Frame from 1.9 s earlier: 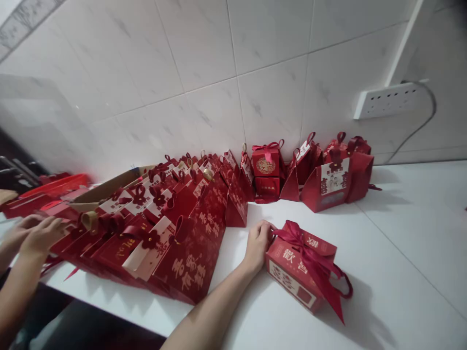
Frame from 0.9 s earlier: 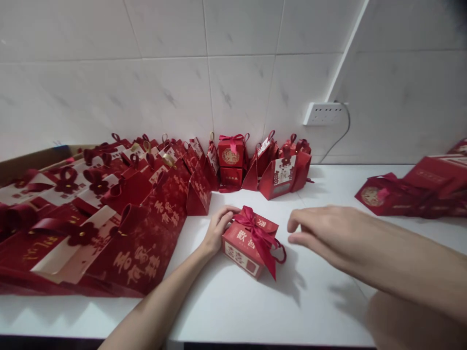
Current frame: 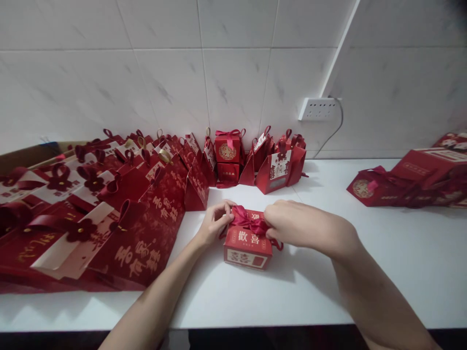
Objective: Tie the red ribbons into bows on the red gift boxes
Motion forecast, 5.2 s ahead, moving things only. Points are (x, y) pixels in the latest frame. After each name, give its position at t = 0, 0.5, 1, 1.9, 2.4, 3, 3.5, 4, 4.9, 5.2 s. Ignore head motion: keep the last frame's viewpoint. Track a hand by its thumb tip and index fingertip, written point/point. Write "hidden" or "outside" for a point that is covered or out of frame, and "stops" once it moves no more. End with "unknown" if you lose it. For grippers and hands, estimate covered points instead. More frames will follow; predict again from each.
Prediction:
red gift box with cream label and ribbon bow: (248, 239) (253, 234) (254, 232) (261, 245) (261, 252) (258, 247) (259, 245) (258, 242) (268, 242) (292, 276)
left hand: (237, 216)/(227, 221) (234, 214)/(226, 221) (226, 205)/(217, 218) (259, 273)/(259, 292) (249, 315)/(246, 320) (247, 214)/(235, 229) (233, 229)/(229, 247) (231, 230)/(230, 250) (250, 235)/(251, 237) (296, 315)/(315, 329)
right hand: (278, 229)/(283, 238) (275, 225)/(285, 221) (284, 222)/(293, 222) (275, 264)/(274, 265) (309, 281)/(296, 282) (275, 224)/(285, 243) (276, 223)/(283, 238) (277, 221)/(278, 233) (270, 267)/(290, 213) (286, 293)/(339, 243)

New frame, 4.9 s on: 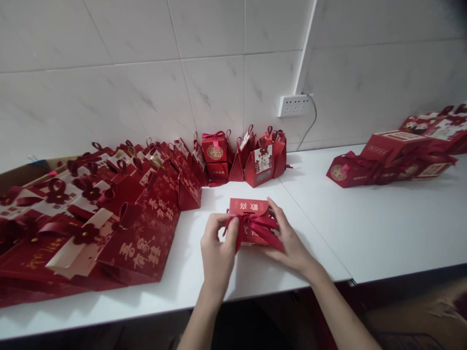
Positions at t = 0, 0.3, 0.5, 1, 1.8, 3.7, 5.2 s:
red gift box with cream label and ribbon bow: (250, 223) (265, 242) (268, 248) (270, 256) (274, 261) hidden hidden
left hand: (235, 219)/(236, 221) (268, 269)/(280, 273) (278, 283)/(295, 291) (288, 294)/(307, 306) (284, 296)/(307, 311) unknown
right hand: (255, 245)/(269, 197) (266, 260)/(301, 213) (273, 264)/(306, 219) (278, 270)/(309, 221) (280, 276)/(312, 225) unknown

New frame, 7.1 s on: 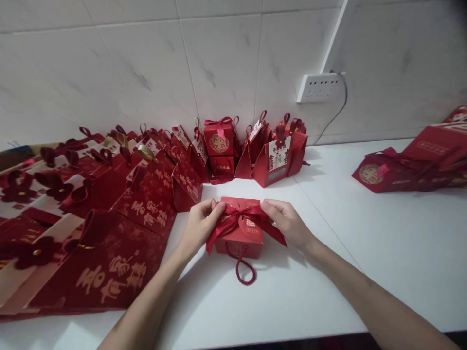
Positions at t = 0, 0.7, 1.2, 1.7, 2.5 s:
red gift box with ribbon bow and cord handle: (239, 227) (241, 227) (244, 219) (244, 210) (243, 209)
left hand: (226, 203)/(213, 218) (223, 203)/(214, 219) (227, 206)/(224, 214) (245, 231)/(246, 232) (223, 211)/(221, 218)
right hand: (259, 202)/(271, 220) (259, 207)/(265, 213) (255, 238)/(254, 184) (245, 229)/(265, 186) (244, 232)/(265, 187)

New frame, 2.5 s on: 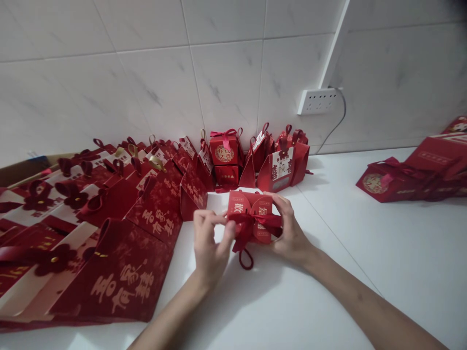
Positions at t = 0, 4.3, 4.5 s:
red hexagonal gift box with gold emblem: (383, 182) hidden (353, 213)
left hand: (231, 220)/(229, 227) (262, 251)/(256, 258) (262, 252)/(256, 259)

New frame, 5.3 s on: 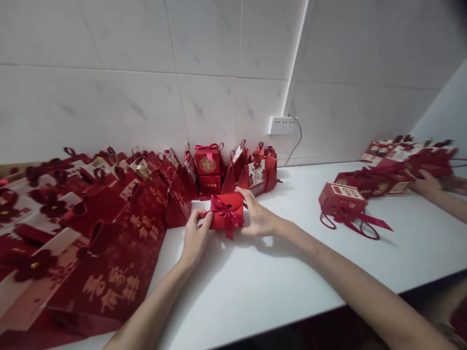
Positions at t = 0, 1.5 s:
right hand: (239, 232)/(236, 188) (251, 220)/(247, 201)

